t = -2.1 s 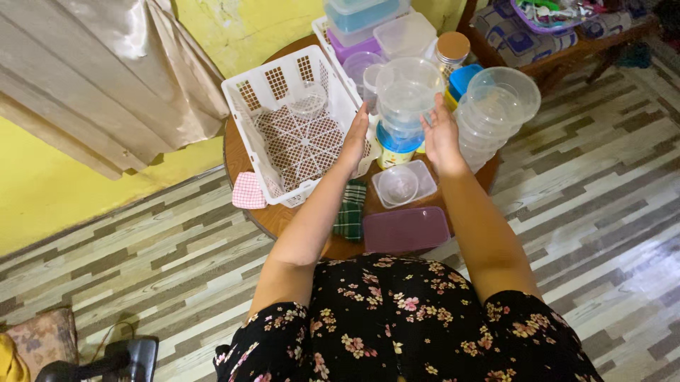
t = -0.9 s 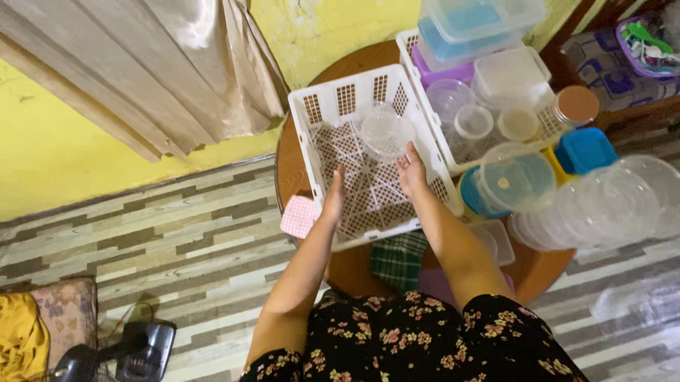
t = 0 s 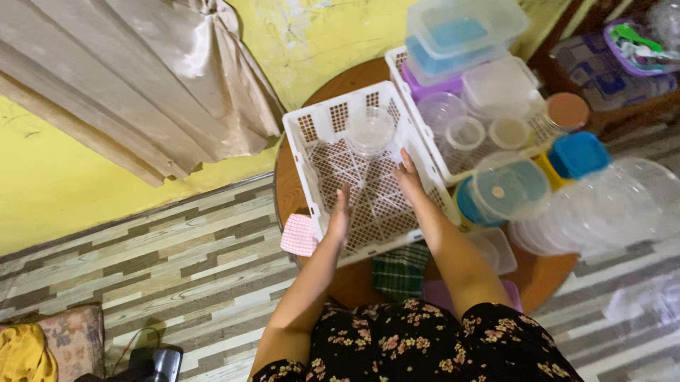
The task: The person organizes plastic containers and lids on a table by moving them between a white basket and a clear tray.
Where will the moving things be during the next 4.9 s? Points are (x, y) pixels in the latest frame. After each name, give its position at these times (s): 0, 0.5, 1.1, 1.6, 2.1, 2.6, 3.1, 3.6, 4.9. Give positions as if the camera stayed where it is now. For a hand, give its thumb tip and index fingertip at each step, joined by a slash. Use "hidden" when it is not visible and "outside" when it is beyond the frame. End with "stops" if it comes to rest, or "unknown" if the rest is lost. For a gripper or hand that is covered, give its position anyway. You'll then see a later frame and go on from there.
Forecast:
clear round plastic container: (510, 188) (510, 188) (496, 187) (418, 171) (371, 125) (373, 123) (395, 129) stops
clear round plastic container: (641, 199) (641, 199) (641, 199) (641, 199) (641, 199) (641, 199) (641, 199) (641, 199) (589, 191)
left hand: (338, 191)/(346, 183) (380, 208)/(387, 195) (413, 216)/(420, 199) (356, 205)/(368, 191) (323, 184)/(336, 177) (327, 180)/(339, 176) (369, 191)/(381, 181) (500, 212)/(508, 201) (517, 197)/(521, 178)
right hand: (394, 173)/(404, 149) (439, 221)/(437, 204) (504, 199)/(518, 188) (439, 185)/(446, 171) (385, 136)/(397, 131) (386, 140)/(401, 134) (434, 176)/(435, 165) (568, 236)/(573, 229) (587, 218)/(598, 205)

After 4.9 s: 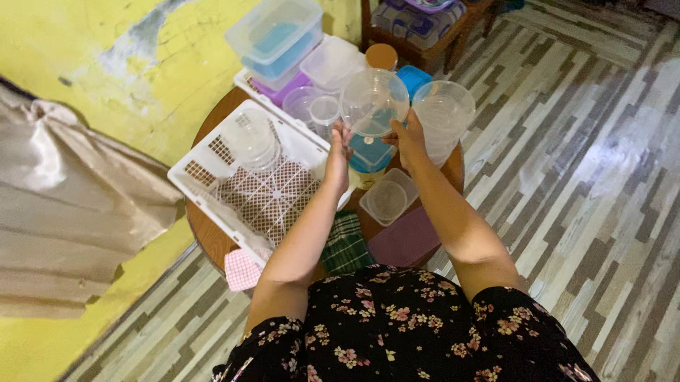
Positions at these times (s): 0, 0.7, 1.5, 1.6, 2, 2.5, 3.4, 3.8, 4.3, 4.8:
clear round plastic container: (374, 102) (347, 111) (305, 121) (296, 130) (292, 145) (307, 130) (259, 188) (259, 199) (257, 199) (234, 197)
left hand: (333, 132)/(338, 121) (312, 141)/(319, 131) (292, 154)/(282, 148) (286, 159)/(275, 155) (278, 169)/(265, 164) (296, 158)/(286, 152) (245, 207)/(243, 198) (244, 213)/(246, 206) (234, 217)/(209, 206) (228, 221)/(208, 211)
right hand: (392, 121)/(395, 109) (370, 125)/(372, 110) (331, 134)/(333, 117) (322, 141)/(323, 125) (317, 152)/(320, 137) (335, 142)/(339, 125) (290, 181)/(283, 159) (283, 199)/(281, 188) (274, 204)/(274, 193) (256, 214)/(250, 205)

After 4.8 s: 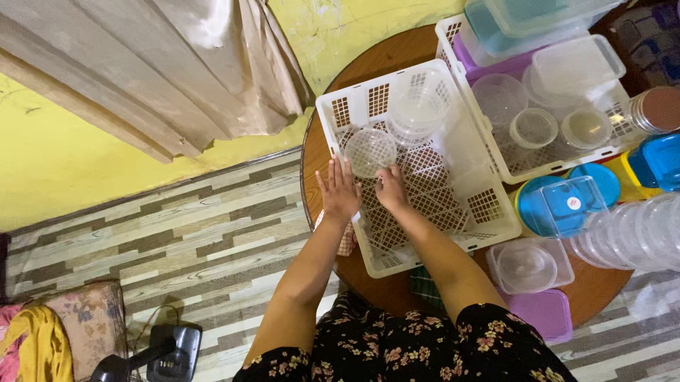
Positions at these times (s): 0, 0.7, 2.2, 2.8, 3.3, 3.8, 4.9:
clear round plastic container: (667, 228) (667, 228) (667, 228) (667, 228) (667, 228) (667, 228) outside
left hand: (359, 184)/(345, 160) (364, 182)/(345, 159) (518, 243)/(506, 202) (636, 282)/(640, 235) (655, 279)/(662, 233) (652, 270)/(665, 229) (648, 254)/(645, 216)
right hand: (380, 183)/(381, 171) (379, 177)/(375, 159) (555, 238)/(591, 215) outside outside outside (666, 257)/outside

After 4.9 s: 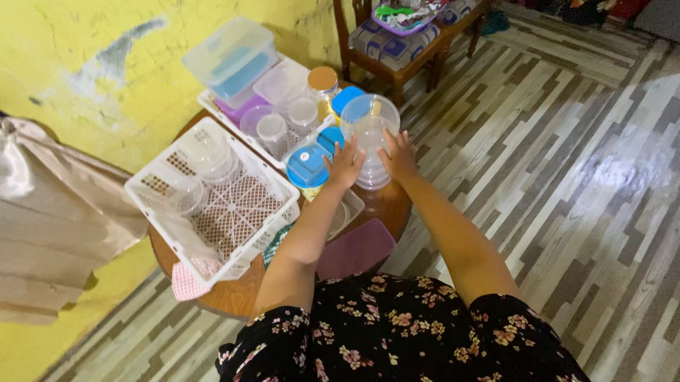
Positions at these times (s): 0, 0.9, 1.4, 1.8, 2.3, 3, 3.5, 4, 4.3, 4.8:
clear round plastic container: (370, 123) (223, 196) (203, 210) (189, 202) (181, 202) stops
clear round plastic container: hidden (393, 145) (393, 145) (393, 145) (393, 145) (393, 145) (393, 145) (387, 147) (383, 147) (379, 143)
left hand: (365, 153)/(353, 135) (247, 221)/(229, 213) (225, 237)/(211, 228) (211, 237)/(197, 226) (212, 236)/(197, 224) (272, 211)/(257, 192) (342, 195)/(331, 171) (362, 192)/(354, 169) (361, 195)/(352, 172) (353, 190)/(341, 169)
right hand: (378, 149)/(385, 127) (271, 217)/(256, 188) (248, 226)/(234, 203) (229, 219)/(220, 193) (229, 222)/(224, 193) (293, 196)/(279, 176) (368, 172)/(376, 150) (385, 177)/(395, 148) (384, 175)/(389, 150) (384, 171)/(389, 153)

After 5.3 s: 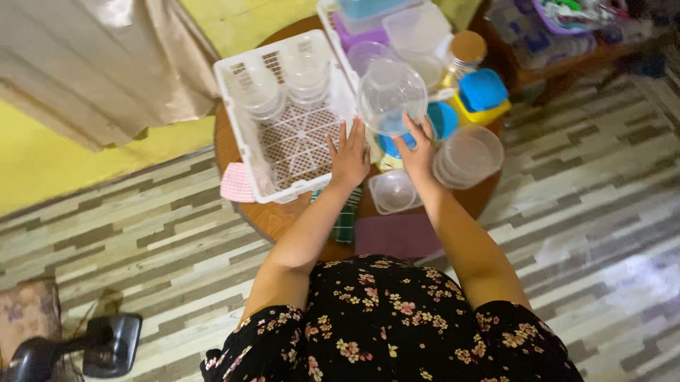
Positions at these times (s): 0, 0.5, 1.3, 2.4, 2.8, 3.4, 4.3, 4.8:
clear round plastic container: (392, 97) (304, 105) (272, 91) (254, 83) stops
clear round plastic container: (473, 153) (473, 153) (473, 153) (473, 153) (473, 153) (467, 160) (472, 139) (429, 101)
left hand: (366, 153)/(359, 120) (288, 157)/(275, 128) (266, 141)/(256, 117) (376, 162)/(369, 132) (427, 184)/(424, 154) (437, 189)/(433, 159) (434, 174)/(428, 144) (390, 147)/(379, 118)
right hand: (395, 137)/(406, 114) (317, 134)/(318, 112) (284, 118)/(283, 95) (389, 150)/(401, 126) (444, 178)/(460, 157) (455, 190)/(475, 167) (461, 170)/(483, 151) (425, 140)/(441, 115)

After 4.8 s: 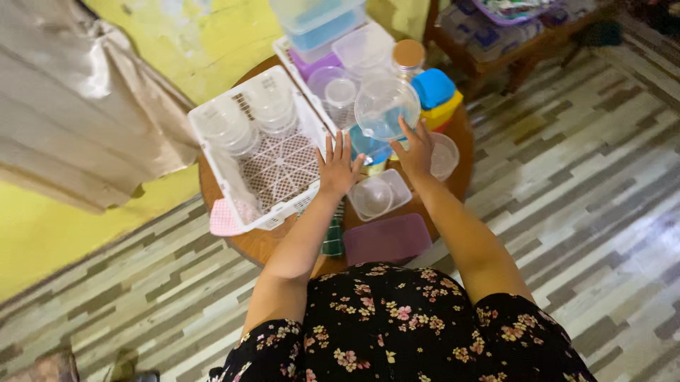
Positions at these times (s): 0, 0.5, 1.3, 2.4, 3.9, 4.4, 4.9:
clear round plastic container: (387, 108) (305, 131) (307, 157) (307, 154) (307, 154) (307, 154) hidden
clear round plastic container: (438, 156) (438, 156) (438, 156) (438, 156) (453, 161) (396, 118) (296, 153)
left hand: (362, 157)/(346, 133) (292, 176)/(271, 160) (280, 187)/(267, 172) (403, 177)/(396, 149) (426, 193)/(419, 171) (382, 157)/(366, 133) (287, 183)/(272, 169)
right hand: (391, 144)/(400, 119) (321, 159)/(318, 134) (307, 177)/(312, 150) (413, 161)/(419, 138) (456, 182)/(465, 169) (407, 152)/(416, 127) (317, 170)/(316, 150)

